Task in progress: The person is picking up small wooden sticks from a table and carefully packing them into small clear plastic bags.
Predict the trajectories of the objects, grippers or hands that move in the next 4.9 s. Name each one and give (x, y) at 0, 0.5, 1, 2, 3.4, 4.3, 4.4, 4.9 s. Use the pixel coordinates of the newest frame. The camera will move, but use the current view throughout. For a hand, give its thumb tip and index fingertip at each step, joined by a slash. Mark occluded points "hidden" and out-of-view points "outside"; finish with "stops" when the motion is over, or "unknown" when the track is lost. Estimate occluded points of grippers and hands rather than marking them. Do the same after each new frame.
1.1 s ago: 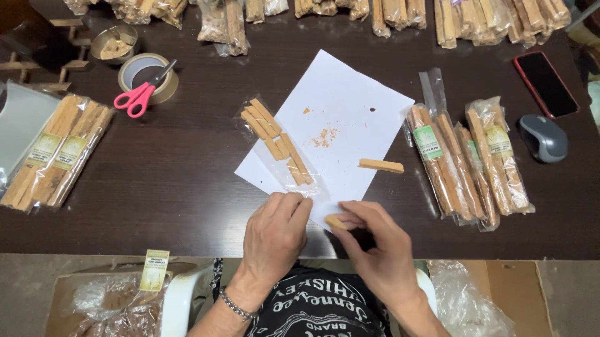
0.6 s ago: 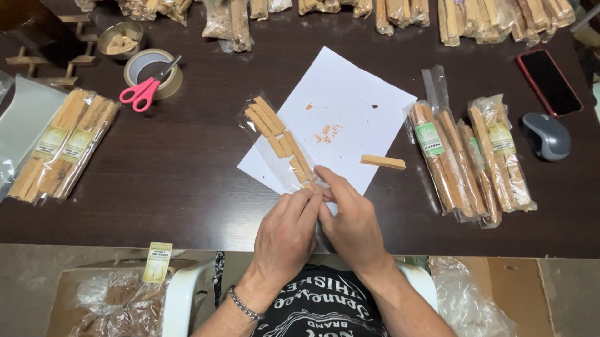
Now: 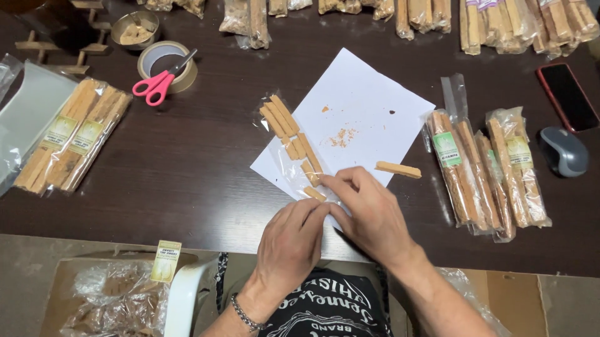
clear plastic bag of wooden sticks: (296, 150) (288, 143) (285, 140) (301, 142) (302, 138) (307, 142) (307, 142) (307, 137)
short wooden stick: (315, 194) (302, 176) (305, 170) (311, 160) (308, 151) (311, 151) (311, 151) (315, 146)
left hand: (315, 217)/(328, 209) (312, 217)/(315, 227) (310, 219)/(314, 227) (286, 161)/(280, 152) (321, 185)/(319, 171) (313, 209)/(314, 192) (314, 213)/(316, 200) (334, 183)/(351, 185)
right hand: (328, 203)/(324, 176) (300, 194)/(302, 184) (299, 171)/(307, 171) (334, 182)/(329, 188) (334, 192)/(335, 175) (401, 182)/(410, 153) (403, 180)/(410, 157) (413, 192)/(423, 166)

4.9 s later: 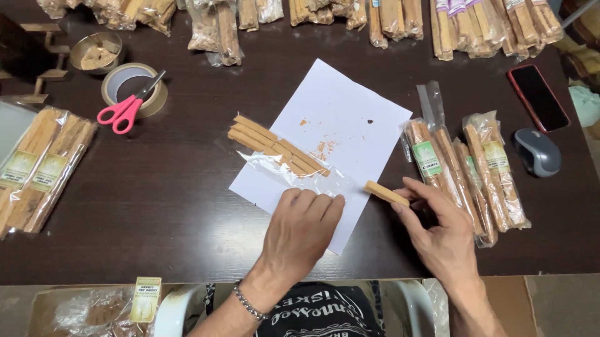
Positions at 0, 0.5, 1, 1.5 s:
longer wooden stick: (387, 194) (373, 189) (361, 157) (344, 126)
left hand: (318, 203)/(335, 204) (250, 188)/(272, 150) (253, 172)/(266, 140) (278, 187)/(265, 146)
right hand: (398, 207)/(405, 180) (386, 201)/(384, 174) (374, 163)/(375, 142) (355, 126)/(352, 102)

